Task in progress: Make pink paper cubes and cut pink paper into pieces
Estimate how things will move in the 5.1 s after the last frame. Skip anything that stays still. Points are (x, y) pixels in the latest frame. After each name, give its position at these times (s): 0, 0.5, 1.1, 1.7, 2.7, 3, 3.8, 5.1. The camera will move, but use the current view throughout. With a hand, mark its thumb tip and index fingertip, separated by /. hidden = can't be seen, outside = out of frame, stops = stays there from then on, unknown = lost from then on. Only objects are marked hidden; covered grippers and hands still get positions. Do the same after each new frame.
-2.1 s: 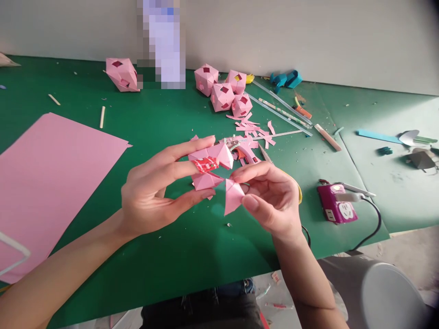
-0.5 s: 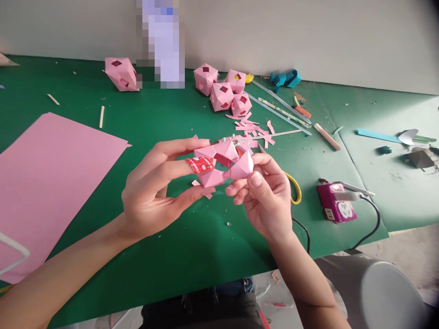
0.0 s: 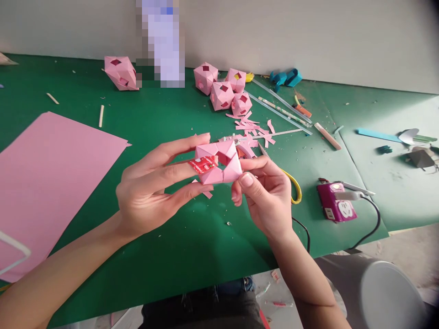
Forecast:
unfinished pink paper cube: (215, 162) (216, 161) (215, 162) (215, 162) (207, 177) (207, 181) (206, 181) (210, 184)
small pink paper cone: (233, 168) (233, 167) (232, 168) (232, 167) (220, 176) (217, 181) (220, 180) (222, 182)
left hand: (210, 186)/(217, 165) (209, 183)/(222, 171) (208, 182)/(219, 169) (208, 182)/(219, 165) (196, 159)/(208, 135) (209, 174)/(211, 154) (209, 175)/(210, 153) (211, 189)/(207, 157)
right hand: (237, 176)/(239, 169) (235, 173)/(243, 167) (236, 176)/(242, 179) (233, 177)/(240, 178) (223, 186)/(226, 171) (218, 189)/(222, 175) (220, 187)/(223, 176) (223, 192)/(227, 177)

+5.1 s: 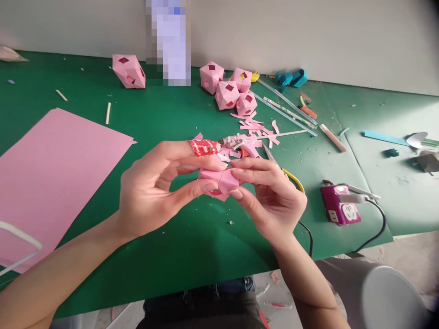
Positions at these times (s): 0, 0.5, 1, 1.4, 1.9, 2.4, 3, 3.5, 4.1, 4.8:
unfinished pink paper cube: (217, 183) (215, 180) (215, 176) (222, 169) (222, 171) (222, 167) (224, 161) (220, 159) (216, 159) (217, 163)
small pink paper cone: (228, 181) (227, 177) (232, 174) (237, 170) (235, 171) (235, 171) hidden hidden hidden hidden
left hand: (217, 188)/(215, 156) (215, 180)/(208, 142) (226, 211)/(232, 147) (219, 198)/(216, 138) (221, 191)/(223, 175) (217, 189)/(218, 167) (219, 204)/(204, 134) (216, 191)/(211, 133) (215, 182)/(206, 130) (217, 180)/(214, 134)
right hand: (229, 191)/(234, 176) (229, 187)/(229, 175) (237, 180)/(235, 172) (240, 176)/(244, 166) (237, 179)/(237, 164) (239, 178)/(240, 160) (230, 184)/(243, 150) (239, 177)/(243, 163) (228, 181)/(242, 166) (222, 180)/(238, 162)

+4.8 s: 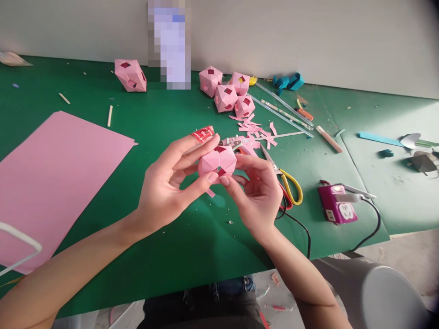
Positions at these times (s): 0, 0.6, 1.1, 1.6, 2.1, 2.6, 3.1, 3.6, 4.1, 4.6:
unfinished pink paper cube: (216, 163) (212, 159) (209, 162) (208, 163) (181, 136) (168, 137) (157, 140) (159, 137) stops
small pink paper cone: hidden hidden hidden (222, 176) (218, 168) (206, 176) stops
small pink paper cone: (197, 139) (197, 139) (197, 139) (197, 139) (197, 139) (197, 139) (197, 142) (191, 154) (197, 164) (196, 164)
left hand: (217, 179)/(214, 136) (214, 178)/(206, 136) (218, 171)/(210, 138) (218, 168)/(208, 141) (179, 124)/(180, 118) (176, 148)/(166, 124) (173, 156)/(157, 123) (194, 151)/(191, 146) (202, 163)/(198, 156) (202, 160)/(197, 152)
right hand: (221, 179)/(236, 162) (215, 180)/(235, 155) (212, 184)/(231, 161) (216, 183)/(225, 171) (215, 173)/(223, 166) (209, 173)/(214, 159) (205, 146)/(200, 143) (204, 164)/(194, 164) unknown

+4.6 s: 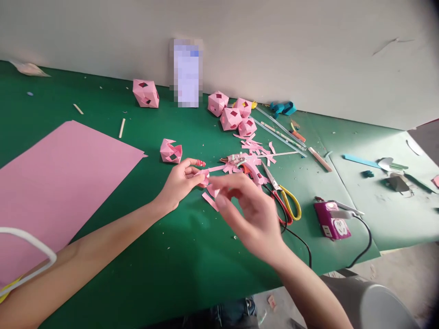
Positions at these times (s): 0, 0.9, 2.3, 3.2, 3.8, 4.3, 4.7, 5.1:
small pink paper cone: (204, 178) (201, 181) (203, 183) hidden hidden hidden (206, 187) (205, 184)
left hand: (210, 174)/(203, 166) (208, 180)/(206, 172) (212, 186)/(209, 171) (212, 192)/(211, 174) (213, 193)/(211, 176) (213, 193)/(212, 176) (212, 187)/(208, 173) (210, 181)/(207, 169)

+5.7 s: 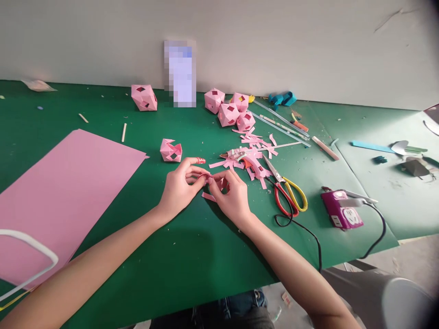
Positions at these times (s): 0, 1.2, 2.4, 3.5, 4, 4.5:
small pink paper cone: (207, 179) (208, 176) (201, 171) (202, 172) stops
pink hot glue gun: (245, 156) (245, 156) (241, 153) (236, 157) stops
left hand: (208, 177)/(204, 164) (216, 176)/(207, 164) (203, 171)/(197, 172) (205, 171)/(199, 171) stops
right hand: (210, 179)/(212, 182) (214, 172)/(214, 177) (239, 165)/(249, 158) (236, 166)/(244, 162) stops

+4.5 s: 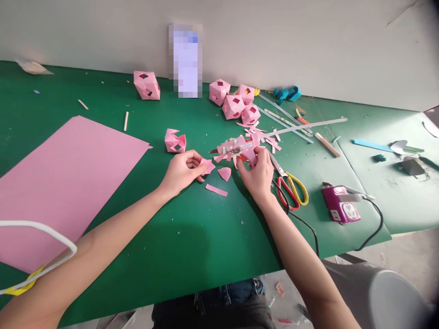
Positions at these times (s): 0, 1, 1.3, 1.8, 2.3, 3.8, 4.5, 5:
small pink paper cone: (224, 173) (224, 173) (224, 173) (224, 173) (224, 173) (224, 174) (218, 183) (216, 181)
small pink paper cone: (207, 166) (199, 145) (201, 146) (202, 147) (202, 147) (217, 181) (211, 185) (210, 183)
left hand: (210, 167)/(204, 165) (196, 145)/(184, 144) (198, 147)/(186, 147) (199, 148)/(189, 148) (198, 147)/(188, 147) (219, 178)/(210, 159) (214, 180)/(211, 164) (214, 177)/(208, 164)
right hand: (240, 158)/(249, 155) (235, 166)/(249, 156) (234, 166)/(250, 165) (235, 165)/(252, 164) (237, 165)/(253, 163) (223, 172)/(222, 178) (214, 182)/(214, 183) (213, 178)/(214, 183)

